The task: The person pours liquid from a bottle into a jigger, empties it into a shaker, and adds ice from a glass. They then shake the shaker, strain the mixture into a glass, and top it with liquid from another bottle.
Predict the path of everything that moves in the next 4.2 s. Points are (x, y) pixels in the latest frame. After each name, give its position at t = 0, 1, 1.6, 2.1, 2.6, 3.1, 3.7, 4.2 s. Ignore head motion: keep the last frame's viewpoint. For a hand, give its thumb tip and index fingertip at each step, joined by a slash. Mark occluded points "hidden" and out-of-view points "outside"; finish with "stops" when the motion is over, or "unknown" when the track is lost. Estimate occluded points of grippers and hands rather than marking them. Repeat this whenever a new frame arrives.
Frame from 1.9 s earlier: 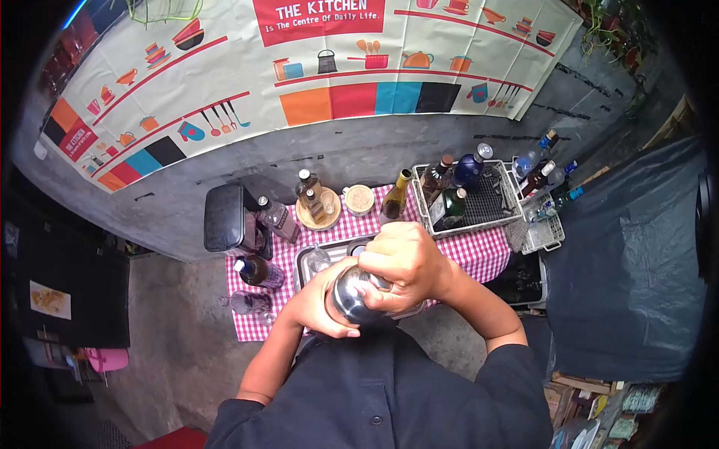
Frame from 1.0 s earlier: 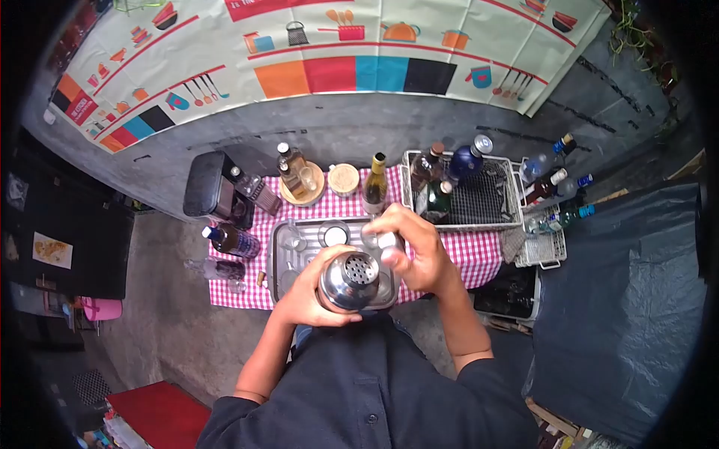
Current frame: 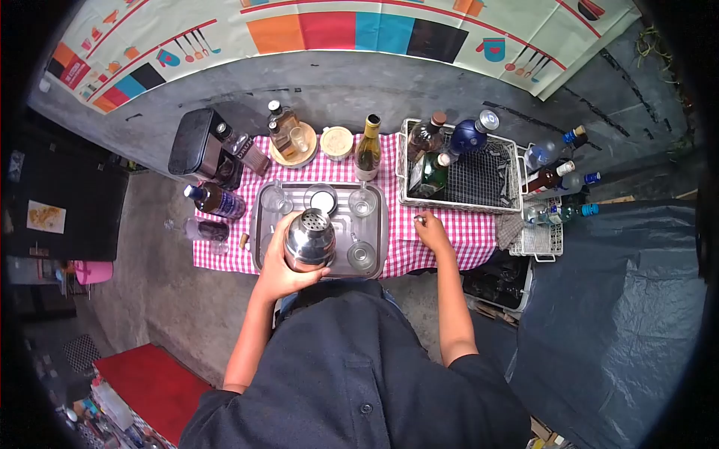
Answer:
steel cocktail shaker cup: (307, 253) (306, 255) (301, 271) (227, 256) (271, 279) (323, 283) (334, 281) (331, 282)
domed steel shaker strainer top: (312, 232) (311, 240) (311, 259) (230, 242) (274, 265) (319, 273) stops
left hand: (327, 273)/(300, 213) (325, 271)/(295, 220) (314, 298)/(298, 237) (247, 280)/(219, 220) (256, 291)/(263, 243) (273, 267)/(269, 234) (280, 260)/(273, 232) (279, 260)/(272, 233)
right hand: (418, 220)/(419, 217) (427, 231)/(430, 218) (296, 293)/(320, 253) (213, 279)/(229, 219) (263, 286)/(276, 247) (314, 294)/(321, 252) (328, 291)/(326, 253) (324, 290)/(319, 253)

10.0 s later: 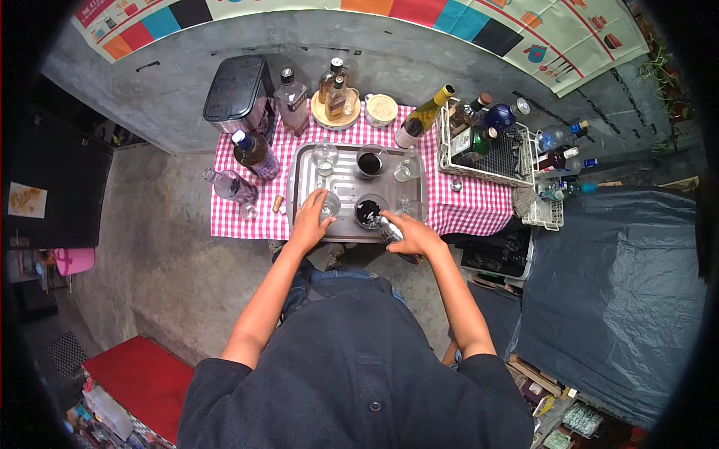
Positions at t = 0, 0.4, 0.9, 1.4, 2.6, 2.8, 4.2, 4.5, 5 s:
steel cocktail shaker cup: (400, 239) (400, 239) (400, 238) (400, 237) (395, 242) (390, 243) (389, 247) (388, 241) (380, 251)
domed steel shaker strainer top: (389, 229) (389, 229) (388, 228) (388, 228) (385, 226) (383, 226) (384, 227) (381, 221) (372, 230)
right hand: (390, 249)/(381, 212) (391, 249)/(382, 212) (391, 249)/(381, 212) (390, 249)/(382, 211) (381, 247)/(381, 207) (377, 246)/(382, 208) (375, 244)/(387, 208) (373, 236)/(382, 200) (366, 248)/(373, 210)

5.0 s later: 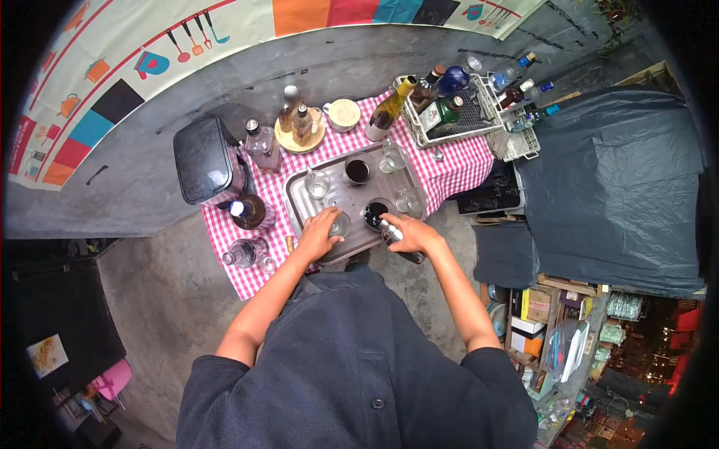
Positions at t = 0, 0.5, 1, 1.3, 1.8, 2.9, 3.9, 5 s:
steel cocktail shaker cup: (404, 247) (415, 232) (405, 234) (413, 239) (405, 232) (405, 233) (403, 216) (403, 215)
domed steel shaker strainer top: (390, 232) (400, 217) (385, 221) (394, 224) (383, 219) (382, 223) (386, 215) (385, 214)
right hand: (392, 250)/(382, 214) (401, 235)/(392, 201) (389, 239)/(374, 205) (399, 242)/(384, 209) (390, 237)/(373, 203) (392, 245)/(383, 208) (398, 229)/(383, 210) (396, 230)/(380, 204)

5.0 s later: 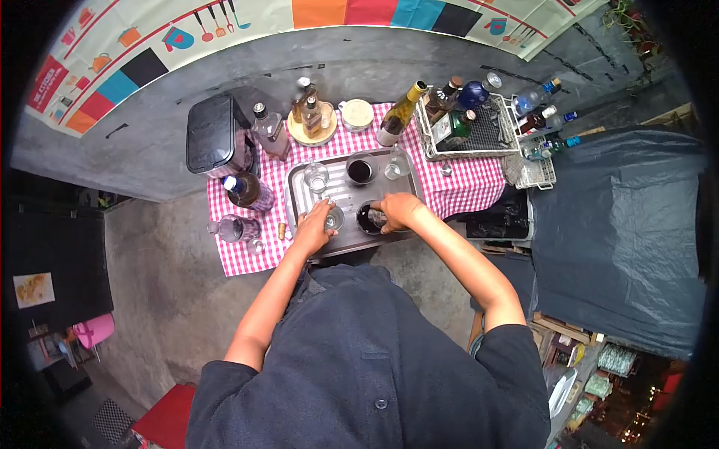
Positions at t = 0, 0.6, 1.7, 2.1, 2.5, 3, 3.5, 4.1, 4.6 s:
steel cocktail shaker cup: (395, 221) (394, 226) (400, 222) (419, 219) (429, 232) (418, 239) (423, 229) (406, 234) hidden
domed steel shaker strainer top: (377, 217) (378, 219) (394, 215) (417, 209) (429, 216) (420, 223) (425, 214) (421, 219) hidden
small steel shaker cap: (447, 171) (447, 171) (447, 171) (447, 171) (447, 171) (445, 170) (448, 173) (442, 201) (389, 204)
left hand: (335, 234)/(333, 204) (335, 235)/(332, 204) (343, 233)/(333, 204) (421, 252)/(399, 207) (444, 248)/(417, 209) (436, 248)/(407, 214) (438, 242)/(409, 208) (418, 252)/(405, 207) unknown
right hand: (385, 235)/(374, 207) (381, 240)/(376, 211) (393, 239)/(401, 201) (414, 237)/(420, 193) (439, 240)/(427, 197) (442, 178)/(451, 160) (443, 179)/(448, 168) (440, 214)/(436, 190) (382, 209)/(375, 187)

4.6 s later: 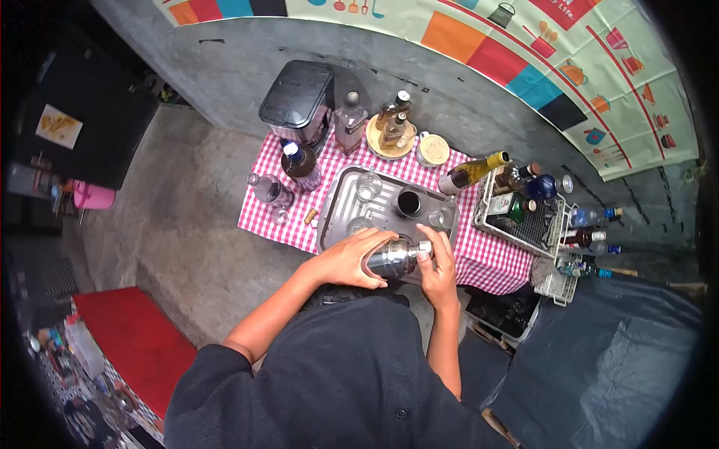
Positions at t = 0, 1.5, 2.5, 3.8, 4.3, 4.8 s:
steel cocktail shaker cup: hidden (360, 248) (478, 270) (474, 282) (453, 282) (448, 270)
domed steel shaker strainer top: hidden (382, 245) (510, 269) (516, 271) (491, 250) (492, 251)
small steel shaker cap: (425, 250) (406, 241) (511, 259) (522, 259) (491, 247) (495, 249)
right hand: (417, 251)/(421, 228) (409, 233)/(411, 230) (514, 295)/(524, 241) (521, 265)/(517, 254) (482, 250)/(496, 242) (495, 263)/(506, 247)

